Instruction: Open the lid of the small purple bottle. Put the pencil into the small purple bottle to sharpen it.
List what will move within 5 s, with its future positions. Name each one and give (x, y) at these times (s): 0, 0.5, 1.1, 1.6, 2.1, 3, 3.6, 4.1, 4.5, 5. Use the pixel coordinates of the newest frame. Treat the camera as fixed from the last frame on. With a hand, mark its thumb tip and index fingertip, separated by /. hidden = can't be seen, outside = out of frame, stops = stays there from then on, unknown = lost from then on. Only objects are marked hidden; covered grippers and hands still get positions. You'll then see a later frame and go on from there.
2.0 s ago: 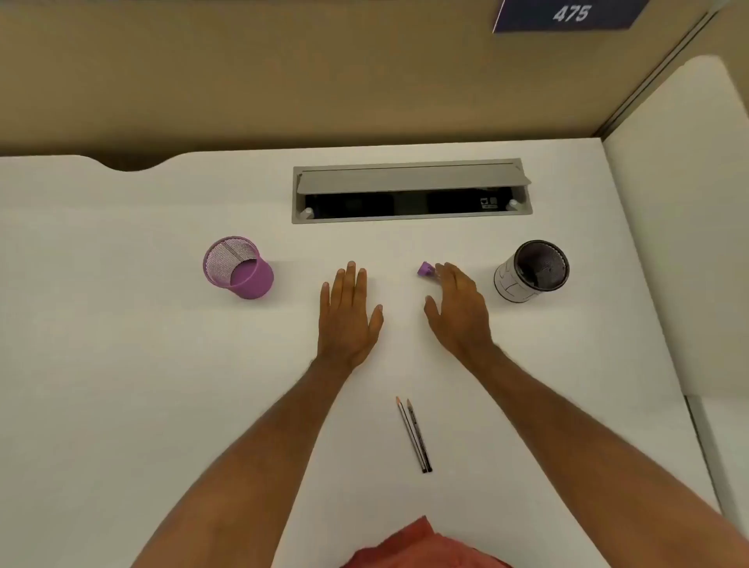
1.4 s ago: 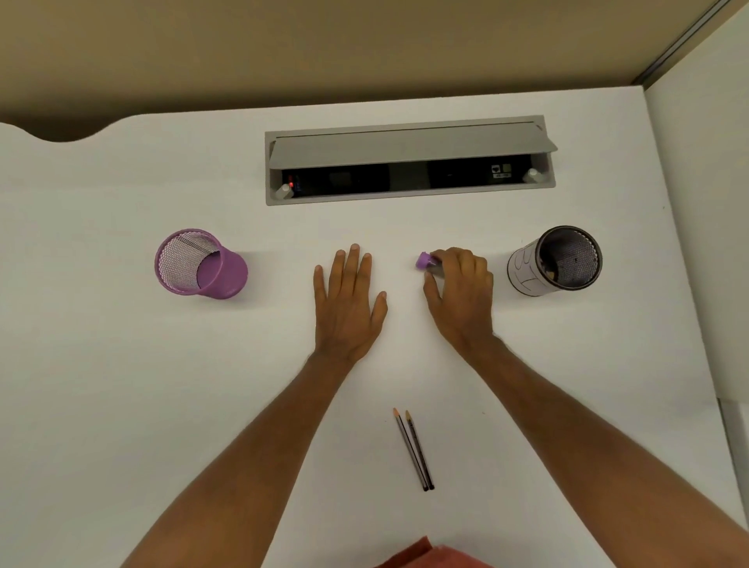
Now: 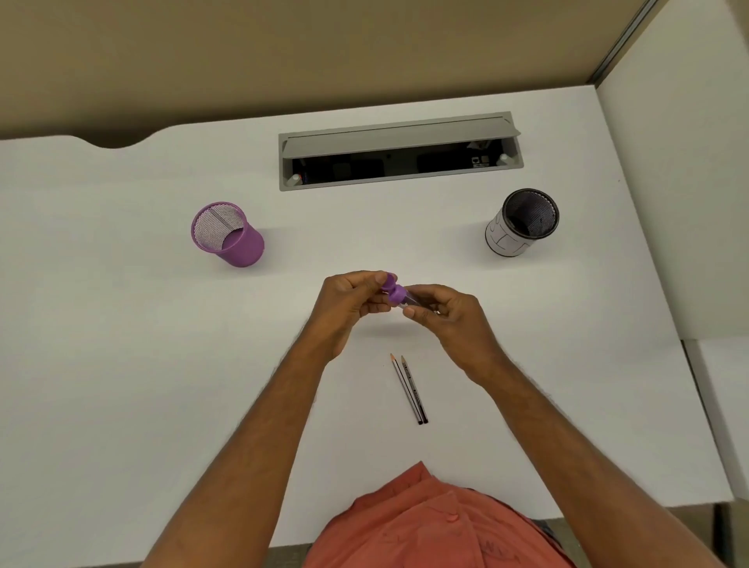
purple flip-top sharpener cap: (396, 293) (402, 301) (374, 344) (375, 357) (394, 364) (412, 352) (420, 352) (419, 343) (415, 333) (424, 339)
small clear bottle body: (415, 303) (402, 320) (360, 352) (359, 363) (375, 365) (392, 352) (401, 350) (400, 343) (395, 334) (404, 341)
black and silver striped pencil: (414, 389) (414, 389) (414, 389) (432, 372) (427, 362) (444, 354) (441, 353) (438, 340) (447, 335) (442, 341)
left hand: (382, 276)/(393, 277) (407, 314)/(404, 296) (382, 356)/(373, 336) (381, 372)/(373, 349) (392, 375)/(392, 352) (395, 359)/(402, 339) (404, 358)/(413, 342) (403, 351)/(411, 331) (397, 340)/(405, 320) (406, 350)/(413, 327)
right hand: (407, 310)/(405, 291) (403, 322)/(408, 307) (412, 384)/(421, 381) (428, 382)/(431, 376) (432, 372)/(422, 362) (437, 358)/(441, 357) (434, 342)/(445, 369) (444, 339)/(457, 349) (435, 339)/(448, 342) (434, 323)/(455, 354)

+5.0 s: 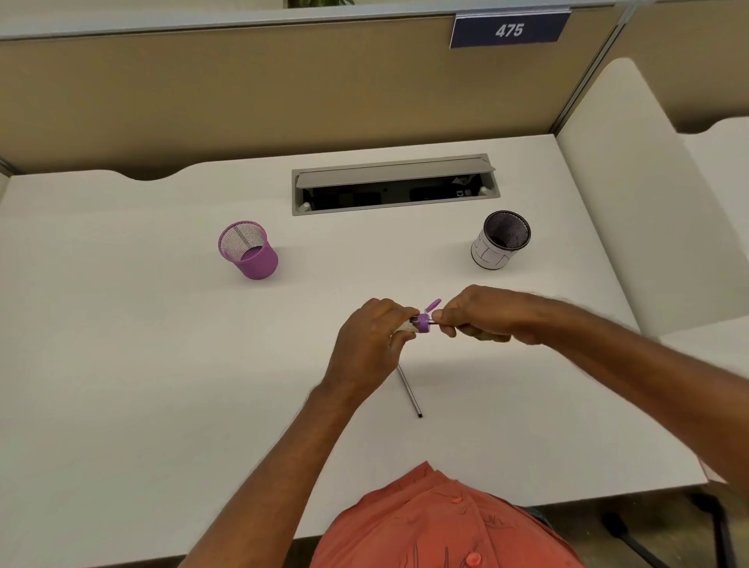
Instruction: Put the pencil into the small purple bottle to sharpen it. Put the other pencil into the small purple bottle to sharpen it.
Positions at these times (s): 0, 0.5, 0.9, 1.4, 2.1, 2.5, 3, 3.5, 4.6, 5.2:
purple flip-top sharpener cap: (423, 322) (419, 317) (416, 318) (418, 315) (418, 314) (415, 312) (421, 316) (422, 316) (401, 308) (398, 328)
small clear bottle body: (406, 326) (404, 320) (400, 319) (404, 318) (404, 317) (399, 314) (408, 318) (407, 320) (384, 314) (379, 336)
black and silver striped pencil: (438, 323) (433, 316) (426, 319) (431, 317) (431, 313) (441, 311) (437, 317) (431, 315) (466, 314) (444, 368)
left hand: (408, 334)/(413, 314) (406, 327)/(412, 309) (402, 327)/(409, 308) (404, 328)/(410, 309) (406, 326)/(411, 307) (403, 321)/(409, 303) (406, 327)/(412, 308) (408, 327)/(414, 308) (391, 320)/(395, 303) (393, 342)/(392, 322)
right hand: (431, 307)/(449, 331) (443, 313)/(456, 320) (429, 315)/(445, 327) (433, 305)/(447, 331) (437, 308)/(450, 323) (436, 313)/(442, 314) (433, 301)/(442, 326) (449, 315)/(455, 318) (459, 304)/(453, 328) (444, 372)/(447, 364)

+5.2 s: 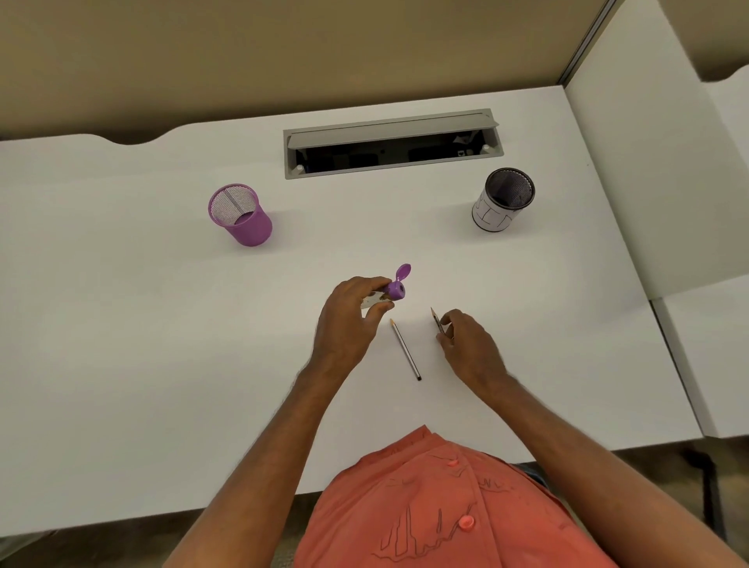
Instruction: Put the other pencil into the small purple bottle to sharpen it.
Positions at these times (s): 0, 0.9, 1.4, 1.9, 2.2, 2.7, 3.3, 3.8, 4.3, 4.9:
purple flip-top sharpener cap: (396, 289) (390, 297) (390, 296) (397, 300) (399, 298) (398, 294) (398, 290) (400, 289) (402, 282) (403, 272)
small clear bottle body: (376, 297) (372, 305) (372, 304) (381, 304) (384, 302) (382, 299) (384, 294) (387, 291) (390, 286) (389, 274)
black and silver striped pencil: (405, 349) (402, 342) (431, 308) (413, 302) (411, 304) (406, 293) (418, 289) (415, 287) (414, 272) (413, 259)
left hand: (390, 303)/(389, 284) (385, 310)/(383, 290) (385, 309)/(386, 291) (387, 310)/(390, 291) (387, 310)/(391, 293) (386, 305)/(391, 286) (386, 301)/(390, 283) (387, 298)/(393, 281) (391, 292)/(396, 275) (391, 280)/(395, 263)
right hand: (443, 335)/(446, 327) (405, 351)/(406, 340) (439, 314)/(429, 300) (433, 298)/(431, 298) (414, 291)/(429, 315) (430, 285)/(435, 286) (424, 295)/(427, 294) (419, 276)/(426, 302) (443, 270)/(442, 275) (439, 267)/(439, 269)

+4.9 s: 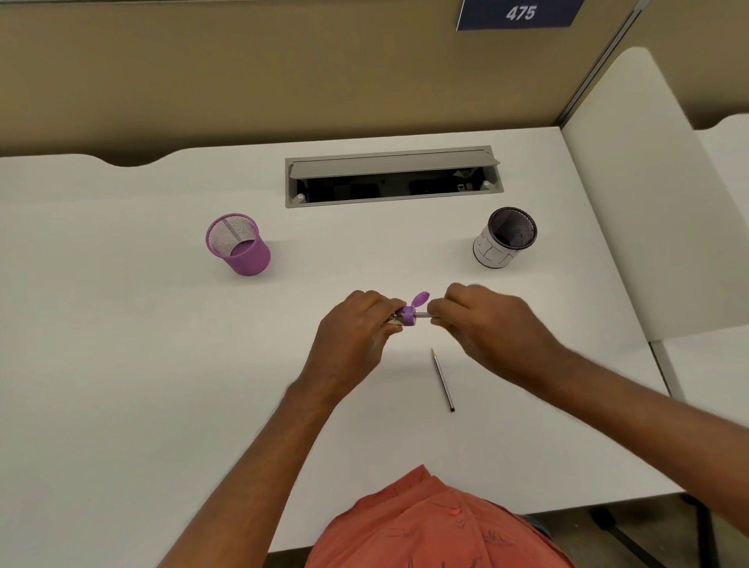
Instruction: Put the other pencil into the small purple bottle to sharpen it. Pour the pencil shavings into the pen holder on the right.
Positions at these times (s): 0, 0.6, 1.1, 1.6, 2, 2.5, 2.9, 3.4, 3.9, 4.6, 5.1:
purple flip-top sharpener cap: (408, 315) (407, 311) (406, 310) (406, 306) (411, 311) (410, 315) (410, 316) (387, 309) (392, 329) (405, 339) (414, 328)
small clear bottle body: (394, 317) (394, 313) (392, 313) (392, 311) (398, 313) (396, 319) (396, 317) (370, 313) (373, 336) (386, 345) (395, 336)
black and silver striped pencil: (427, 315) (425, 312) (425, 310) (426, 305) (428, 312) (423, 313) (444, 322) (456, 355) (425, 394) stops
left hand: (396, 323)/(401, 306) (393, 320)/(398, 303) (393, 319)/(398, 301) (396, 317)/(399, 298) (394, 319)/(400, 301) (396, 324)/(402, 308) (394, 322)/(399, 305) (378, 322)/(381, 304) (384, 342)/(385, 321) (398, 352)/(398, 329) (408, 341)/(409, 318)
right hand: (446, 312)/(446, 314) (426, 302)/(436, 321) (429, 302)/(441, 323) (443, 299)/(448, 302) (424, 294)/(436, 325) (440, 315)/(446, 317) (425, 307)/(437, 339) (442, 339)/(430, 346) (417, 376)/(422, 372) (425, 343)/(424, 343) (426, 328)/(419, 312)

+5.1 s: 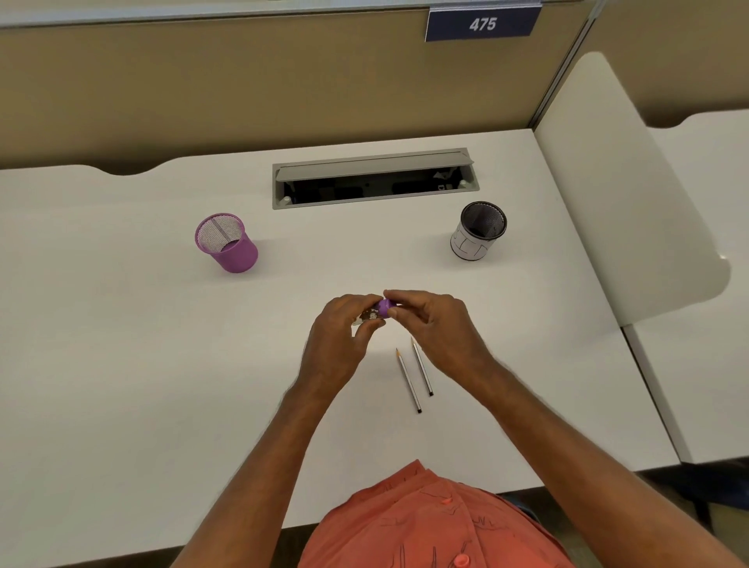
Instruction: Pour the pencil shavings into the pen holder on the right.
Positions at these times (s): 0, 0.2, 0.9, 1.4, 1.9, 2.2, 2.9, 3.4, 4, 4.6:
purple flip-top sharpener cap: (384, 308) (395, 310) (424, 291) (448, 259) (466, 232) (475, 212) (489, 198) (498, 196) (498, 206) (498, 207)
small clear bottle body: (366, 316) (376, 317) (402, 301) (424, 270) (443, 242) (453, 223) (466, 207) (466, 207) (464, 211) (463, 213)
left hand: (379, 321)/(380, 299) (389, 321)/(388, 301) (418, 304)/(418, 284) (439, 275)/(438, 254) (457, 245)/(459, 227) (465, 227)/(467, 210) (475, 213)/(476, 197) (472, 213)/(471, 198) (468, 217)/(467, 203) (467, 219)/(466, 204)
right hand: (393, 306)/(388, 293) (396, 316)/(393, 299) (418, 301)/(420, 285) (441, 269)/(442, 253) (460, 241)/(461, 224) (470, 222)/(469, 207) (486, 209)/(487, 191) (493, 211)/(496, 193) (491, 221)/(492, 203) (488, 220)/(492, 204)

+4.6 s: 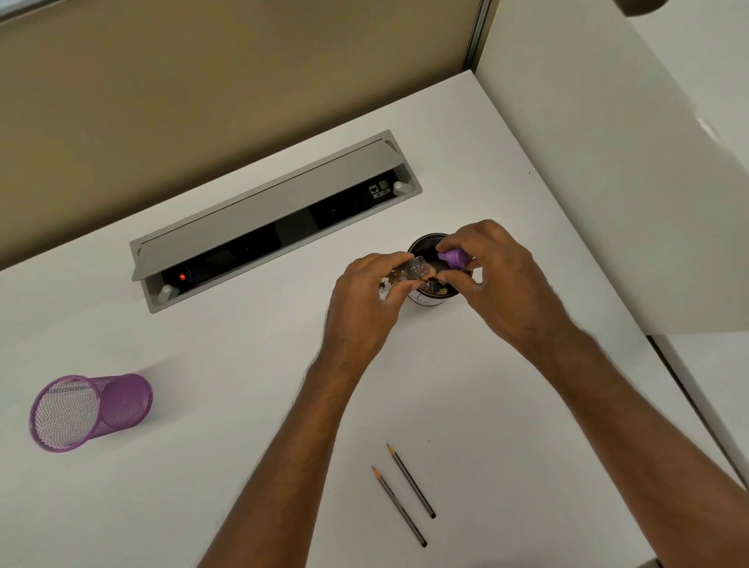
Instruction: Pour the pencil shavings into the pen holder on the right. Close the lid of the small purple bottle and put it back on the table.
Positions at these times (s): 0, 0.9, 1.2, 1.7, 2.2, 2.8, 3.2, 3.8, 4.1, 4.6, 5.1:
purple flip-top sharpener cap: (454, 258) (454, 306) (421, 368) (416, 384) (416, 384) (416, 384) (416, 384) (416, 384) (416, 384) (416, 386) (407, 401)
small clear bottle body: (406, 273) (396, 282) (395, 288) (397, 291) (439, 280) (461, 265) (459, 268) (473, 273) (485, 330) (454, 385) (444, 395)
left hand: (414, 283)/(406, 256) (412, 290)/(404, 261) (409, 294)/(404, 267) (418, 296)/(410, 272) (427, 288)/(417, 265) (452, 296)/(416, 243) (448, 295)/(413, 244) (433, 329)/(385, 277) (426, 402)/(402, 362) (422, 391)/(415, 373) (418, 409)/(412, 386)
right hand: (445, 274)/(444, 248) (444, 324)/(457, 300) (418, 377)/(423, 358) (424, 355)/(436, 330) (448, 299)/(458, 277) (463, 275)/(469, 248) (465, 274)/(468, 253) (485, 288)/(497, 269) (491, 349)/(499, 331) (458, 395)/(454, 374) (452, 400)/(446, 383)

